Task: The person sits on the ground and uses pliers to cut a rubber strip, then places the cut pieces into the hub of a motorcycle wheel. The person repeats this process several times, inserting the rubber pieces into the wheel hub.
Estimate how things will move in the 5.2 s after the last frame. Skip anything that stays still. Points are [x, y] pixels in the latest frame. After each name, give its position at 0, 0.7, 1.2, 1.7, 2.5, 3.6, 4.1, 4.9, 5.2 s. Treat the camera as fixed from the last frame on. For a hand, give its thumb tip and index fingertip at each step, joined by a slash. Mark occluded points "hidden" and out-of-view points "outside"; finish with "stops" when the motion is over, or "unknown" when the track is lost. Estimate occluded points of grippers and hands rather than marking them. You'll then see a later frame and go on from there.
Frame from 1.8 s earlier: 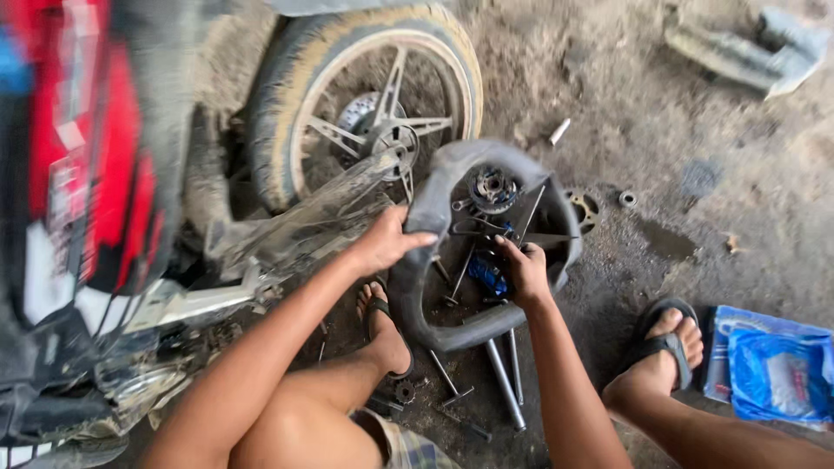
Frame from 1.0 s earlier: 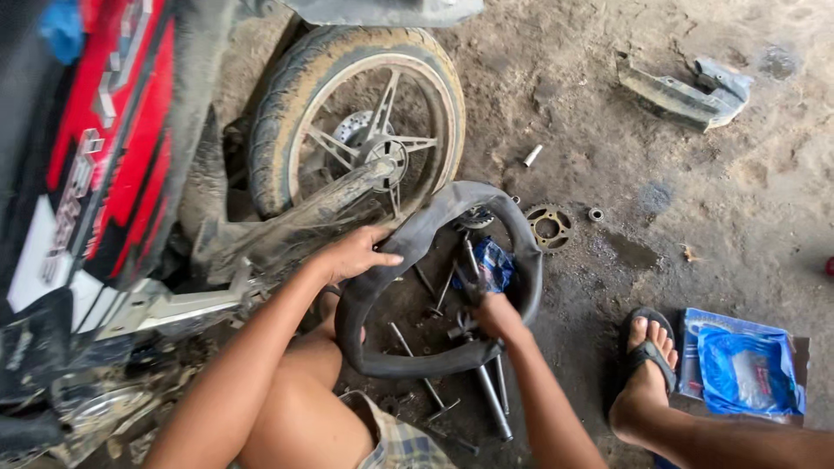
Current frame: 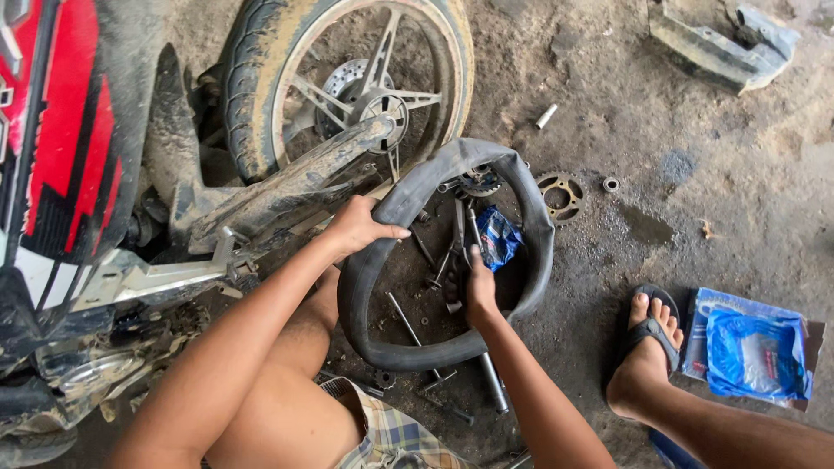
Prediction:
black rubber inner tube: [469, 152] [461, 156] [462, 165] [456, 168] [459, 179] [454, 182] [458, 183] [466, 176] [490, 185]
large metal scissors: [472, 241] [442, 268] [428, 261] [424, 262] [420, 265] [413, 274] [412, 274] [466, 262] [464, 254]
left hand: [409, 234]/[390, 223] [410, 235]/[390, 222] [420, 243]/[399, 229] [421, 241]/[398, 231] [407, 213]/[400, 218] [398, 238]/[388, 234] [409, 249]/[403, 239] [418, 195]/[427, 173] [441, 197]/[461, 186]
right hand: [470, 247]/[451, 268] [439, 300]/[443, 268] [429, 290]/[420, 251] [421, 295]/[421, 271] [423, 290]/[422, 276] [409, 300]/[412, 285] [405, 299]/[418, 284] [454, 284]/[467, 290] [450, 269]/[448, 246]

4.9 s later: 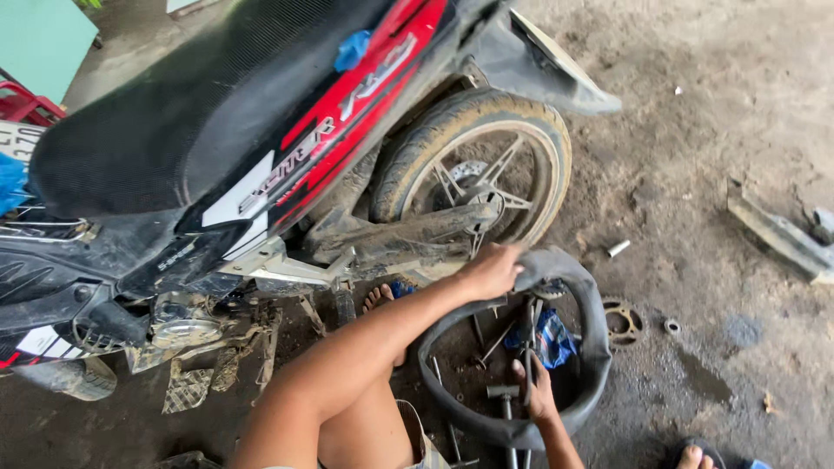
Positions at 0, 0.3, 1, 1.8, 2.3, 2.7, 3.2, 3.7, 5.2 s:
black rubber inner tube: [563, 267] [588, 276] [551, 277] [565, 275] [565, 277] [562, 278] [562, 282] [561, 285] [565, 298]
large metal scissors: [529, 345] [533, 335] [516, 317] [496, 303] [499, 301] [497, 303] [496, 303] [495, 303] [546, 307]
left hand: [519, 269]/[530, 255] [545, 274]/[563, 271] [499, 256]/[507, 244] [486, 279]/[487, 247] [478, 276]/[468, 243] [484, 288]/[467, 255] [473, 290]/[459, 258] [476, 304]/[463, 272] [455, 288]/[442, 292]
right hand: [514, 362]/[522, 373] [519, 344]/[519, 325] [505, 334]/[501, 337] [490, 322]/[489, 312] [494, 328]/[491, 329] [486, 327]/[492, 316] [485, 326]/[490, 312] [487, 328]/[497, 331] [529, 321]/[534, 331]

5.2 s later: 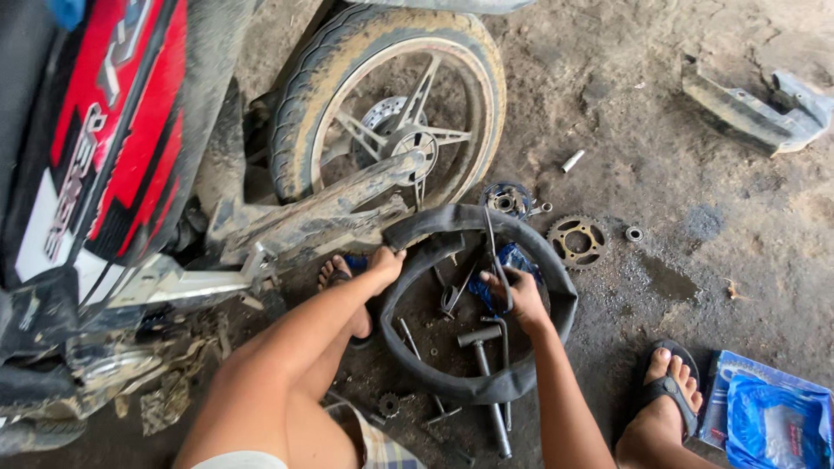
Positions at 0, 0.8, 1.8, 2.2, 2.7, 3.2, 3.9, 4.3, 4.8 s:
black rubber inner tube: [521, 234] [555, 249] [525, 247] [523, 244] [520, 243] [518, 242] [515, 243] [514, 245] [525, 247]
large metal scissors: [495, 258] [493, 267] [461, 278] [433, 283] [429, 267] [431, 271] [425, 265] [420, 267] [451, 250]
left hand: [404, 250]/[392, 256] [443, 281]/[433, 281] [420, 234]/[412, 224] [413, 230]/[405, 220] [415, 231]/[410, 223] [413, 237]/[406, 231] [414, 252]/[405, 247] [412, 265]/[404, 259] [408, 246]/[405, 239]
right hand: [478, 278]/[487, 286] [470, 263]/[459, 267] [451, 310]/[450, 309] [428, 312]/[425, 311] [427, 296]/[422, 304] [416, 303]/[426, 314] [414, 291]/[418, 297] [409, 296]/[417, 297] [431, 282]/[436, 289]

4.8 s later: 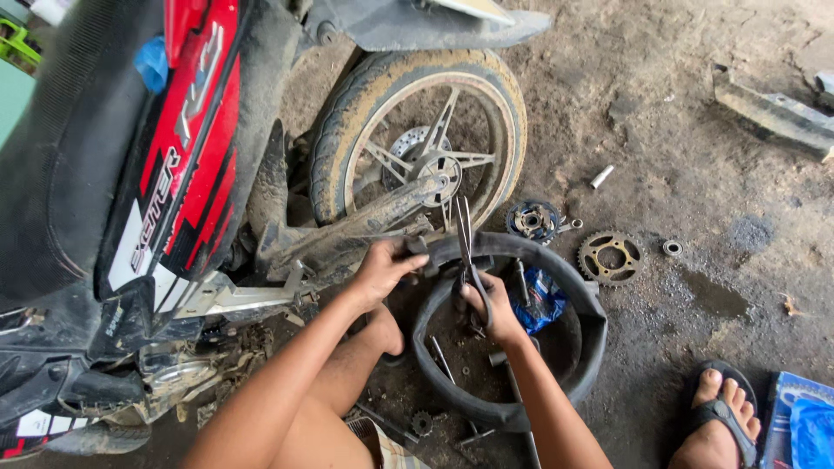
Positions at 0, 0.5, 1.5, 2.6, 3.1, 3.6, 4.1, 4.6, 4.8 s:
large metal scissors: [468, 261] [446, 283] [449, 283] [493, 264] [494, 266] [450, 286] [454, 284] [462, 287] [497, 296]
small cut rubber piece: [416, 245] [411, 237] [414, 246] [438, 263] [431, 252] [424, 250] [426, 249] [424, 250] [428, 267]
left hand: [428, 258]/[426, 252] [431, 244]/[423, 231] [440, 256]/[434, 245] [466, 274]/[462, 266] [454, 263]/[449, 254] [450, 257]/[441, 247] [454, 258]/[446, 248] [449, 257]/[440, 247] [436, 283]/[434, 273]
right hand: [450, 291]/[455, 298] [428, 306]/[429, 300] [436, 305]/[450, 318] [450, 281]/[473, 262] [462, 275]/[467, 277] [428, 303]/[434, 309] [435, 304]/[447, 317] [434, 307]/[451, 295] [496, 326]/[517, 308]

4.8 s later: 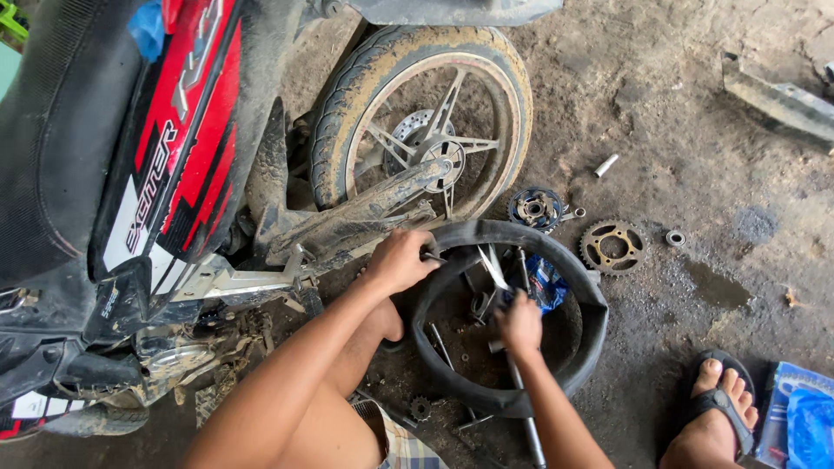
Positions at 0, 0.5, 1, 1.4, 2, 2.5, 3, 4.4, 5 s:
large metal scissors: [498, 284] [534, 300] stops
small cut rubber piece: [429, 253] [468, 225] [442, 188] [442, 187] [444, 185] [455, 182] [449, 186] [440, 193] [442, 191]
bunch of cut rubber strips: [431, 258] [409, 212] [414, 174] [427, 166] stops
left hand: [437, 269]/[436, 259] [424, 220]/[422, 210] [425, 181]/[421, 174] [442, 167]/[440, 162] [435, 167]/[430, 163] [440, 168]/[437, 164] [440, 167]/[436, 165] stops
right hand: [495, 314]/[517, 296] [456, 222]/[459, 220] [428, 188]/[430, 193] [433, 190]/[435, 188] [427, 185]/[433, 189] [438, 182]/[458, 173] [439, 186]/[451, 185] [425, 193]/[431, 184] [428, 187]/[431, 185]

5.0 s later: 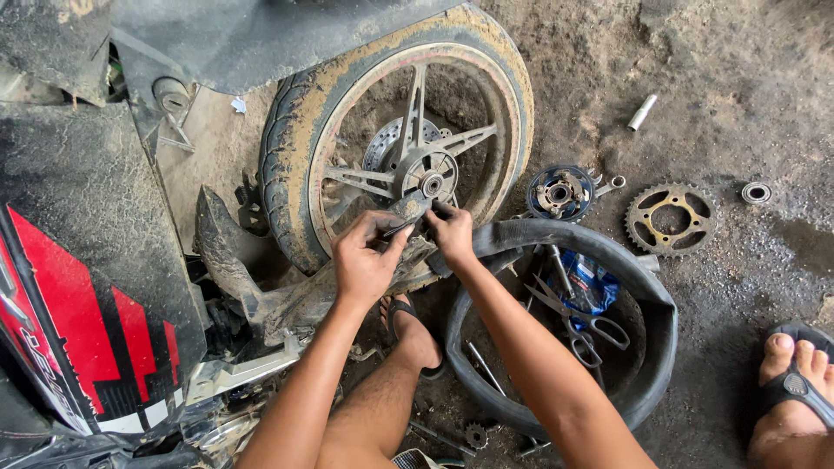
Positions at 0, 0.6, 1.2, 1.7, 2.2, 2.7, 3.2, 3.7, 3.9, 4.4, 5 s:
small cut rubber piece: [440, 210] [478, 235] [469, 255] [476, 243] [454, 204] [448, 201] stops
bunch of cut rubber strips: [390, 231] [404, 235] [435, 258] [445, 254] hidden hidden hidden hidden hidden hidden hidden
left hand: [406, 225]/[400, 226] [420, 232]/[413, 225] [439, 264]/[435, 246] [432, 245]/[439, 233] [430, 274]/[426, 231] [418, 248]/[416, 220] [430, 240]/[423, 221] [442, 258]/[439, 249] [436, 247]/[433, 242] [398, 175]/[431, 175] [376, 208]/[371, 215]
right hand: [422, 210]/[427, 204] [455, 236]/[457, 237] [454, 248]/[449, 248] [458, 239]/[458, 233] [436, 203]/[446, 195] [434, 201]/[446, 193] [430, 201]/[445, 193] [425, 204]/[444, 196] [430, 203]/[445, 195] stops

